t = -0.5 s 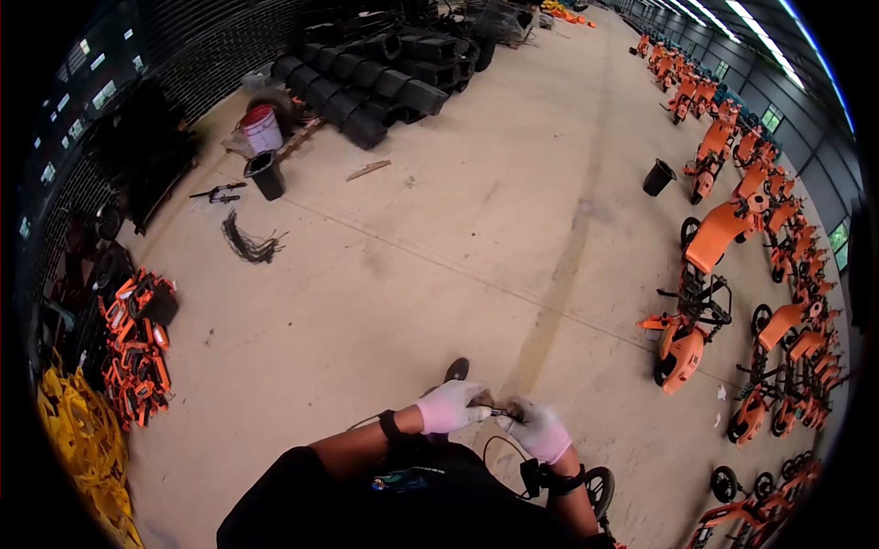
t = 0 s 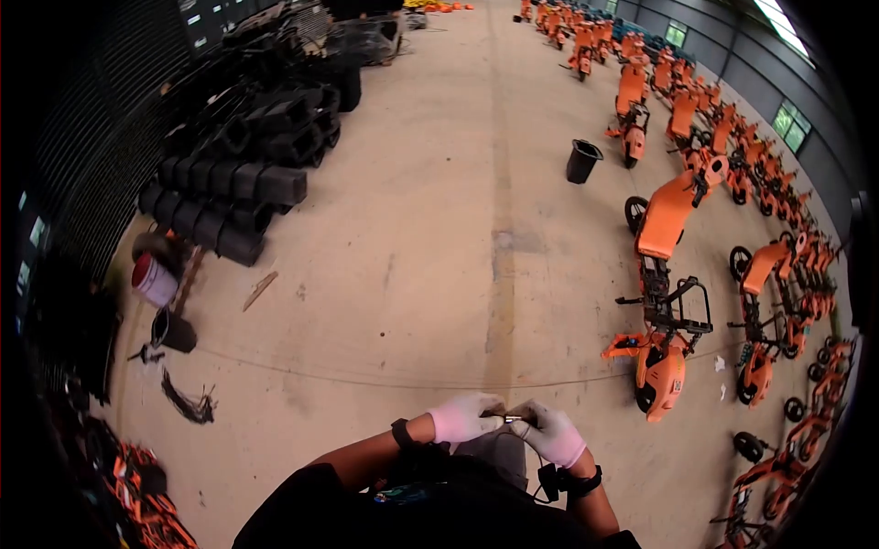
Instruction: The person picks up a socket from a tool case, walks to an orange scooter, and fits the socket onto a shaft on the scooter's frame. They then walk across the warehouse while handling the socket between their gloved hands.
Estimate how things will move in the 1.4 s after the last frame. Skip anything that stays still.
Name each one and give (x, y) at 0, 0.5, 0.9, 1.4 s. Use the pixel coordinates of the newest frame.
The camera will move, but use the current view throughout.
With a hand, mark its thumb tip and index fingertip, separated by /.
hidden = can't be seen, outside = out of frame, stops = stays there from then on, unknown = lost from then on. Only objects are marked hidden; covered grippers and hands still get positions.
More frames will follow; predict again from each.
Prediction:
small metal socket: (511, 417) (552, 192) (542, 119) (546, 81)
left hand: (501, 418)/(501, 410) (556, 194)/(555, 191) (543, 119)/(544, 122) (545, 78)/(544, 84)
right hand: (513, 422)/(515, 413) (558, 180)/(550, 199) (547, 113)/(545, 121) (548, 79)/(550, 81)

